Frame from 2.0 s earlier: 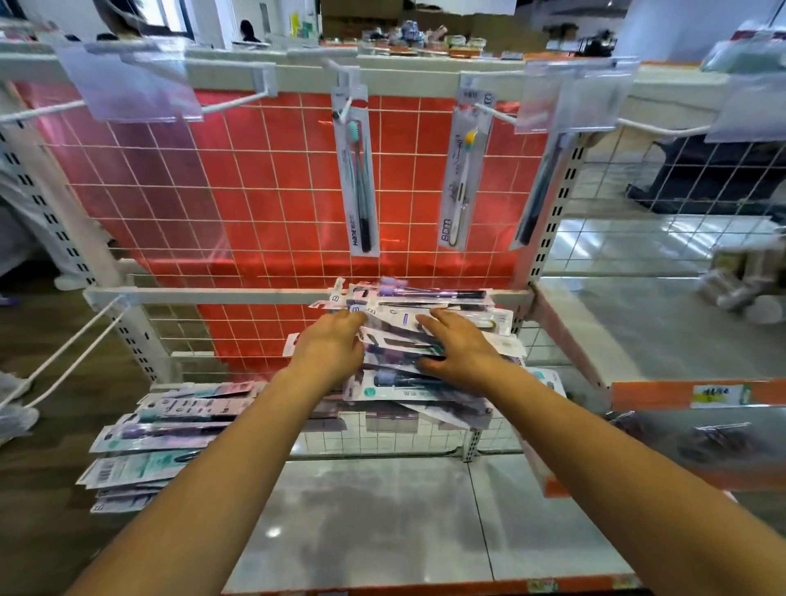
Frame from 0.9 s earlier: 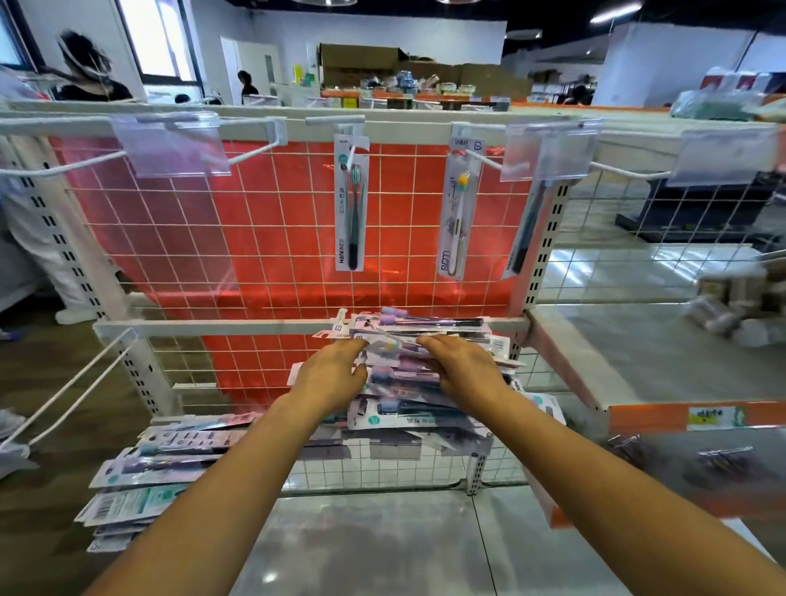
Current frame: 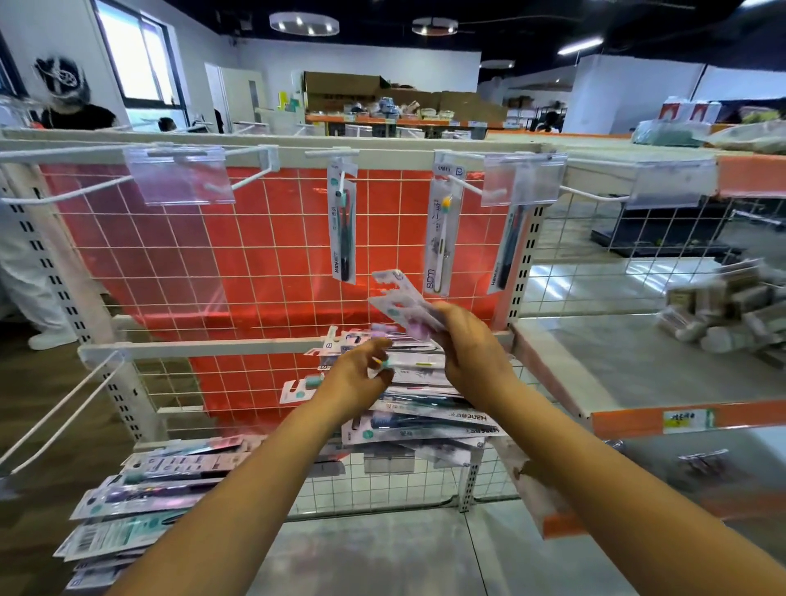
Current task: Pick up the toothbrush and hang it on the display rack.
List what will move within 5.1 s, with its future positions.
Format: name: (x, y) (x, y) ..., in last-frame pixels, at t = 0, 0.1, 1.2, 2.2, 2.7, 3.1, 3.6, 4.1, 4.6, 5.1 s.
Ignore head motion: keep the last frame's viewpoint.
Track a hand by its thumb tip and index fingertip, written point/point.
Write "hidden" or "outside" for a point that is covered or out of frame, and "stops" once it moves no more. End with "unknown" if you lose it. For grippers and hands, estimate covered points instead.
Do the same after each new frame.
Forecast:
BOM toothbrush pack, red-and-white handle: (420, 307) (417, 294) (381, 326) (401, 316) (350, 316) (322, 310) (249, 295) (219, 276) (216, 270) (218, 260)
Hane toothbrush pack, pink-and-black brush: (410, 320) (409, 309) (404, 329) (441, 317) (404, 324) (380, 320) (329, 317) (307, 325) stops
left hand: (392, 366)/(395, 338) (405, 360)/(404, 325) (400, 346)/(401, 332) (387, 350)/(389, 334) (340, 355)/(341, 340) (318, 349)/(319, 333) (261, 332)/(260, 314) (241, 315)/(247, 296) (239, 307)/(238, 288) (243, 300)/(241, 284)
right hand: (435, 334)/(425, 308) (429, 323)/(420, 292) (385, 341)/(394, 306) (431, 321)/(430, 297) (395, 326)/(395, 305) (373, 322)/(373, 306) (322, 323)/(324, 302) (295, 325)/(303, 308) stops

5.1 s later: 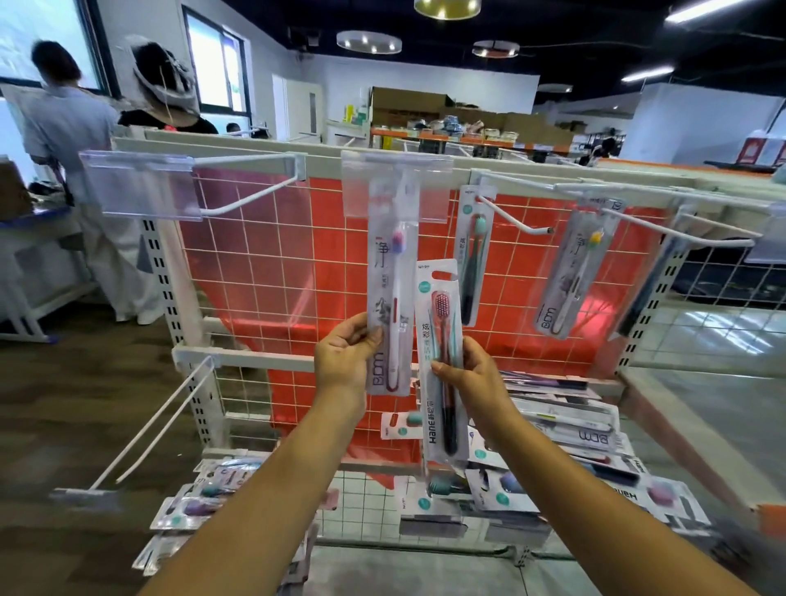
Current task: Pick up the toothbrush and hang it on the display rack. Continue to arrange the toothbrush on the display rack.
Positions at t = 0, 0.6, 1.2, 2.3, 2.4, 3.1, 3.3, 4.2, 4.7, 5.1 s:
BOM toothbrush pack, red-and-white handle: (393, 292) (394, 284) (396, 267) (399, 253) stops
Hane toothbrush pack, pink-and-black brush: (442, 362) (445, 367) (455, 347) (417, 385) (423, 389) (352, 381) (316, 367) (217, 313) (262, 299) (277, 268)
left hand: (380, 329)/(381, 312) (380, 322)/(383, 307) (384, 293)/(385, 282) (337, 382)/(342, 368) (340, 387)/(345, 372) (322, 407)/(328, 387) (311, 426)/(305, 383) (241, 361)/(230, 333) (273, 345)/(264, 315) (282, 305)/(266, 281)
right hand: (430, 361)/(432, 343) (434, 369)/(434, 346) (444, 345)/(449, 326) (404, 387)/(407, 364) (410, 389)/(414, 370) (339, 377)/(341, 356) (300, 371)/(304, 348) (301, 413)/(310, 376) (317, 410)/(320, 379) (326, 392)/(330, 367)

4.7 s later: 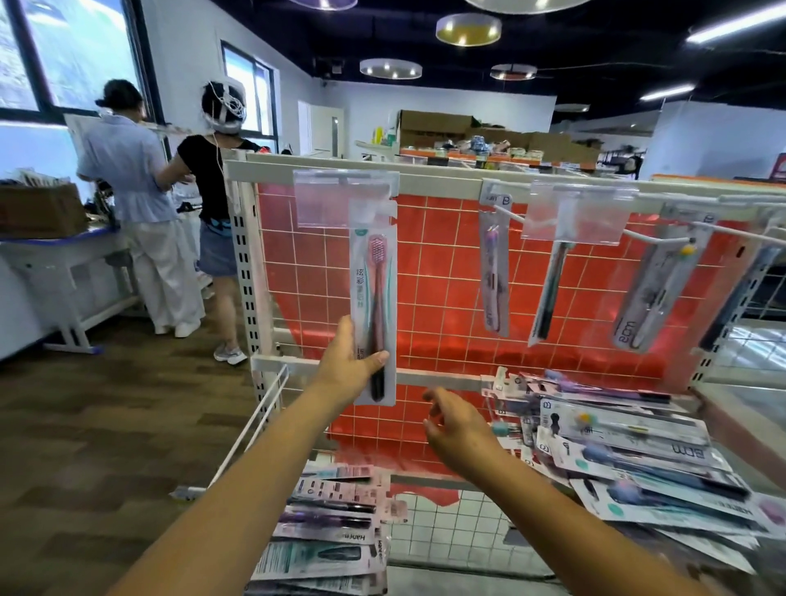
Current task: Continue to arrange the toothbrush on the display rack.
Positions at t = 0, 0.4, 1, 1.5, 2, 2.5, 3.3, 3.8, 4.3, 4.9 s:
Hane toothbrush pack, pink-and-black brush: (373, 307) (373, 278) (383, 268) (390, 261) stops
Hane blue toothbrush pack, pale blue bristles: (648, 471) (648, 471) (648, 471) (648, 471) (648, 471) (648, 471) (634, 464) (634, 469) (635, 453) (659, 383)
Hane blue toothbrush pack, blue-white bristles: (663, 506) (663, 506) (663, 506) (663, 506) (663, 506) (663, 506) (659, 500) (664, 485) (655, 464) (651, 374)
left hand: (386, 352)/(375, 323) (380, 314)/(362, 292) (389, 295)/(365, 270) (410, 400)/(400, 373) (497, 435)/(496, 392) (582, 474)/(575, 439) (598, 538)/(599, 514) (624, 467)/(605, 471) (611, 447)/(600, 407) (690, 468)/(655, 394)
right hand: (422, 416)/(419, 386) (428, 399)/(426, 375) (463, 402)/(457, 381) (461, 420)/(455, 391) (521, 449)/(511, 418) (635, 468)/(619, 432) (654, 529)/(627, 456) (652, 499)/(629, 448) (669, 469)/(633, 427) (662, 407)/(650, 358)

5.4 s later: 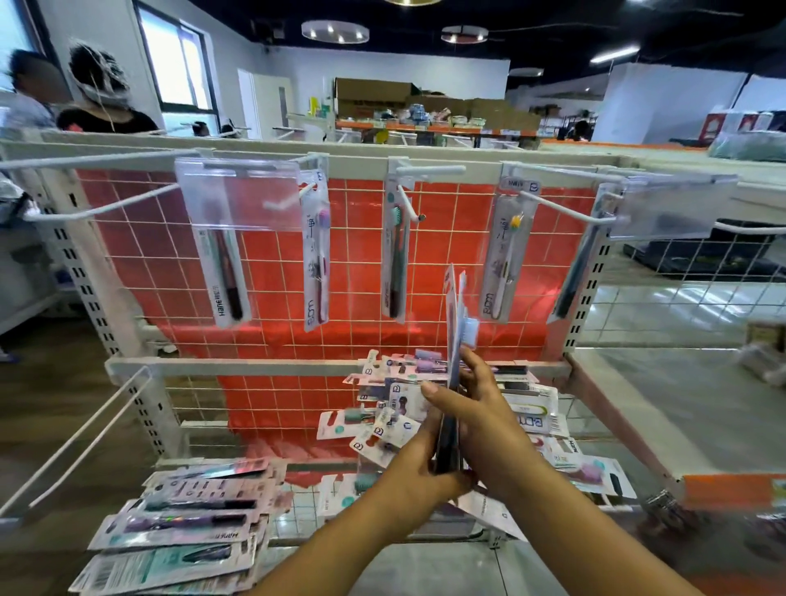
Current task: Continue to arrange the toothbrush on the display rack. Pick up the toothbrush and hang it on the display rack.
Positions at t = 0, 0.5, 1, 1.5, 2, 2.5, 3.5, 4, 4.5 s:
Hane blue toothbrush pack, pale blue bristles: (458, 369) (438, 380) (474, 382) (509, 401) (598, 446) (682, 558) (744, 325) (751, 306) (715, 290)
Hane blue toothbrush pack, blue-white bristles: (448, 371) (400, 382) (399, 401) (374, 416) (396, 446) (429, 517) (592, 394) (585, 400) (592, 396)
left hand: (472, 466)/(459, 398) (434, 465)/(436, 419) (432, 468)/(432, 429) (410, 477)/(407, 431) (432, 525)/(432, 472) outside/(454, 552) (617, 469)/(600, 428) (614, 468)/(590, 425) (620, 459)/(598, 423)
right hand: (417, 389)/(442, 341) (430, 422)/(436, 369) (460, 425)/(471, 381) (492, 444)/(503, 394) (572, 485)/(583, 429) (624, 579)/(660, 521) (668, 363)/(694, 320) (676, 349)/(678, 314) (649, 322)/(668, 283)

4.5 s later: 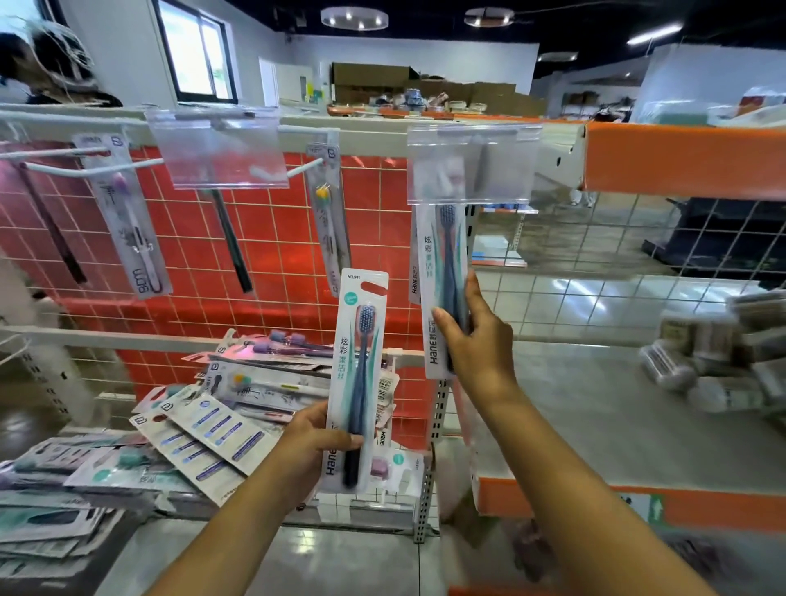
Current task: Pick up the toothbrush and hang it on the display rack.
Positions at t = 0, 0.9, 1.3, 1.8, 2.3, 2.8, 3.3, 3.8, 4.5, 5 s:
Hane blue toothbrush pack, pale blue bristles: (443, 264) (425, 241) stops
Hane blue toothbrush pack, blue-white bristles: (355, 381) (340, 385) (342, 354) (390, 295) (422, 300) (428, 284) (427, 254) (426, 241) stops
left hand: (361, 450)/(368, 412) (346, 460)/(357, 412) (356, 430)/(360, 382) (402, 363)/(391, 309) (428, 370)/(416, 304) (439, 337)/(387, 268) (446, 300)/(398, 247) (440, 347)/(402, 303) (297, 363)/(303, 334) (198, 414)/(213, 388)
right hand: (435, 305)/(471, 262) (414, 299)/(424, 300) (404, 359)/(417, 357) (416, 378)/(425, 359) (425, 383)/(436, 372) (433, 388)/(441, 381) (438, 378)/(443, 373) (445, 361)/(447, 354) (336, 370)/(343, 366) (208, 472)/(239, 414)

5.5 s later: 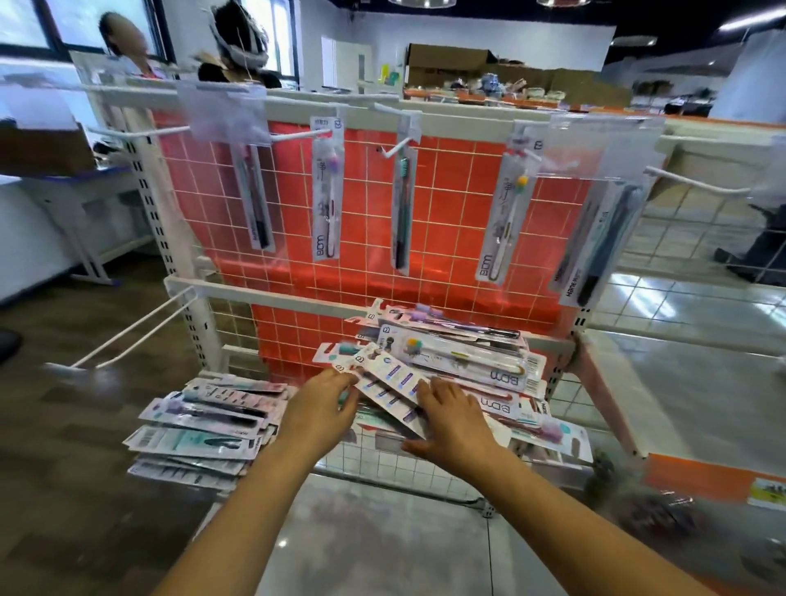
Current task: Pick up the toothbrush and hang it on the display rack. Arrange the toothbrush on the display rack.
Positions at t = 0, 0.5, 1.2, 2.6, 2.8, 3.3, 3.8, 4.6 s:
BOM toothbrush pack, navy handle, purple bristles: (383, 399) (386, 401) (388, 399) (418, 367) (421, 365) (403, 353) (380, 353) (302, 378)
BOM toothbrush pack, yellow-green bristles: (408, 383) (408, 386) (411, 387) (451, 355) (459, 355) (475, 352) (480, 356) (427, 397)
left hand: (359, 383)/(358, 368) (357, 401)/(362, 378) (360, 419)/(373, 399) (436, 403)/(425, 368) (420, 401)/(412, 363) (395, 393)/(388, 357) (370, 395)/(367, 359) (289, 425)/(286, 383)
right hand: (400, 438)/(418, 374) (420, 444)/(419, 381) (441, 431)/(418, 377) (454, 405)/(443, 367) (461, 403)/(452, 366) (471, 405)/(465, 361) (467, 423)/(469, 377) (410, 453)/(415, 414)

